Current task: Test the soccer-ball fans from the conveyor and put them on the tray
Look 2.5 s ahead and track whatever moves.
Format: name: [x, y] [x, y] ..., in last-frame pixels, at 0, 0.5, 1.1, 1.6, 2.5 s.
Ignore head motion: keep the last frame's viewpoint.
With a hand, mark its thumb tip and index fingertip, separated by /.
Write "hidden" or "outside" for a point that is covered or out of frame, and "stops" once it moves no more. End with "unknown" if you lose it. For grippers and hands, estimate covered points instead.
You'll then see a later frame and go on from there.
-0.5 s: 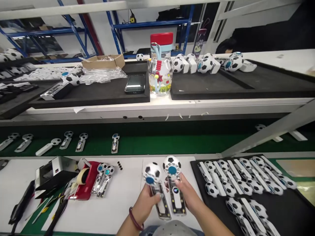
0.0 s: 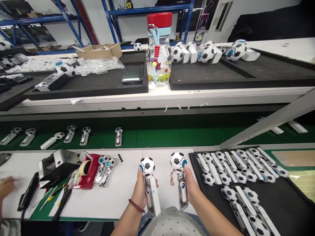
soccer-ball fan: [150, 184] [151, 178] [153, 181] [155, 180] [169, 186]
soccer-ball fan: [180, 180] [174, 175] [178, 180] [181, 182] [195, 187]
left hand: [142, 166]/[153, 176] [155, 182]/[152, 174] [158, 187]/[153, 170] [159, 188]/[155, 170] [175, 201]/[165, 173]
right hand: [185, 163]/[174, 172] [175, 179]/[173, 171] [176, 184]/[175, 167] [179, 187]/[177, 167] [195, 201]/[188, 171]

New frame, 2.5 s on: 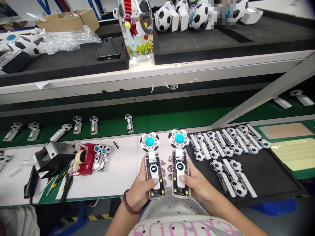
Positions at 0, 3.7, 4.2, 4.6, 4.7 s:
soccer-ball fan: [153, 166] [174, 104] stops
soccer-ball fan: [180, 164] [164, 138] [168, 138] [173, 138] [174, 138]
left hand: [159, 178]/[153, 154] [157, 148]/[158, 140] unknown
right hand: [179, 176]/[175, 150] [164, 129]/[161, 134] unknown

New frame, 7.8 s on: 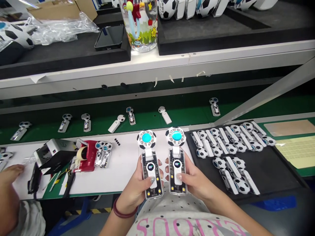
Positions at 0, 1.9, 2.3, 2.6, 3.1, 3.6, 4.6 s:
soccer-ball fan: [177, 161] hidden [188, 151] [177, 119] [181, 107] stops
soccer-ball fan: [150, 165] hidden [148, 129] [158, 92] [204, 98] stops
soccer-ball fan: [116, 123] [116, 123] [116, 123] [116, 123] [116, 123] [130, 97] [101, 92]
soccer-ball fan: [130, 115] [130, 115] [130, 115] [130, 115] [130, 115] [140, 122] [165, 137]

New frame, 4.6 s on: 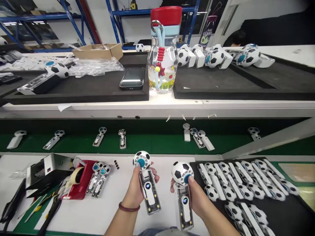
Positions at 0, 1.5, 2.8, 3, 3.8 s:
soccer-ball fan: [147, 182] [159, 200] [165, 208] stops
soccer-ball fan: [184, 193] [192, 205] [194, 209] stops
left hand: [140, 162]/[152, 164] [162, 211]/[161, 192] [168, 220]/[163, 192] [170, 227]/[163, 193] [170, 227]/[163, 190]
right hand: [189, 174]/[175, 175] [192, 214]/[189, 184] [193, 218]/[191, 183] [195, 223]/[192, 183] [194, 222]/[195, 183]

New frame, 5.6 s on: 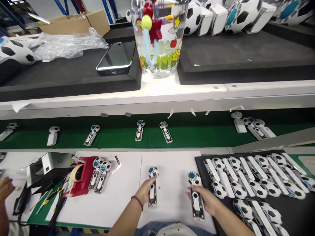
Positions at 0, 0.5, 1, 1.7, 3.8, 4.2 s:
soccer-ball fan: [153, 186] hidden hidden [195, 164] stops
soccer-ball fan: [196, 195] hidden hidden [244, 171] stops
soccer-ball fan: [166, 132] [166, 132] [172, 144] [187, 174] outside outside
soccer-ball fan: [140, 130] [140, 130] [143, 142] [152, 175] outside outside

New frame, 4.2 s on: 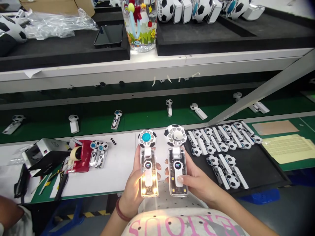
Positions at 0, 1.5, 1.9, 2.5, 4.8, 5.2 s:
soccer-ball fan: [177, 161] hidden hidden [209, 148] [255, 162] [218, 157]
soccer-ball fan: [148, 163] [150, 164] [150, 164] [151, 162] [184, 103] [184, 103]
left hand: [148, 167]/[140, 147] [143, 166]/[143, 157] [146, 168]/[143, 155] [149, 168]/[145, 150] [158, 131]/[159, 128] [157, 124]/[155, 123]

